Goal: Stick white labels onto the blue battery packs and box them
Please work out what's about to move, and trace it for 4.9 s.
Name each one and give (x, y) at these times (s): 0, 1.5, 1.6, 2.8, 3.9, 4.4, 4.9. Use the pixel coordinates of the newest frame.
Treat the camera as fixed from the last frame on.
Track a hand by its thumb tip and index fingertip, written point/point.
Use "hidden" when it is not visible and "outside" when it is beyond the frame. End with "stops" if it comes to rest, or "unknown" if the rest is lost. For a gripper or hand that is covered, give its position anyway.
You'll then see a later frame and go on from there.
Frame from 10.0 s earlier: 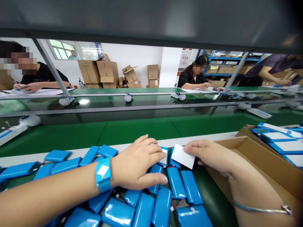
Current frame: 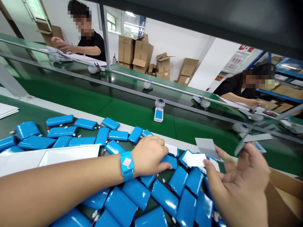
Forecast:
white label: hidden hidden (188, 188) (203, 184) hidden (182, 178) (182, 178)
white label: hidden hidden hidden hidden (256, 205) outside outside
white label: hidden hidden hidden hidden (297, 202) (253, 224) outside
left hand: (171, 170)/(164, 158) (168, 168)/(178, 171) (169, 182)/(183, 183) outside/(204, 193) (231, 221)/(232, 204) outside outside

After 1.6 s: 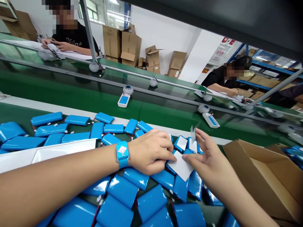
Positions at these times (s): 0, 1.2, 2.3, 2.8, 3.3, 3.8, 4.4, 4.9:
white label: (181, 165) (193, 161) hidden (176, 158) stops
white label: hidden hidden (234, 170) (221, 193) (224, 193) stops
white label: hidden hidden (261, 161) (232, 184) outside outside outside outside
blue battery pack: hidden (240, 224) (240, 224) (240, 224) (240, 224) outside outside outside
left hand: (164, 162)/(176, 161) (193, 195)/(195, 167) (215, 185)/(217, 173) (221, 219)/(230, 205) (241, 225)/(244, 214) outside outside outside
right hand: (185, 151)/(194, 129) (212, 144)/(213, 126) (255, 170)/(264, 158) (239, 197)/(242, 180) outside outside outside/(242, 217) outside

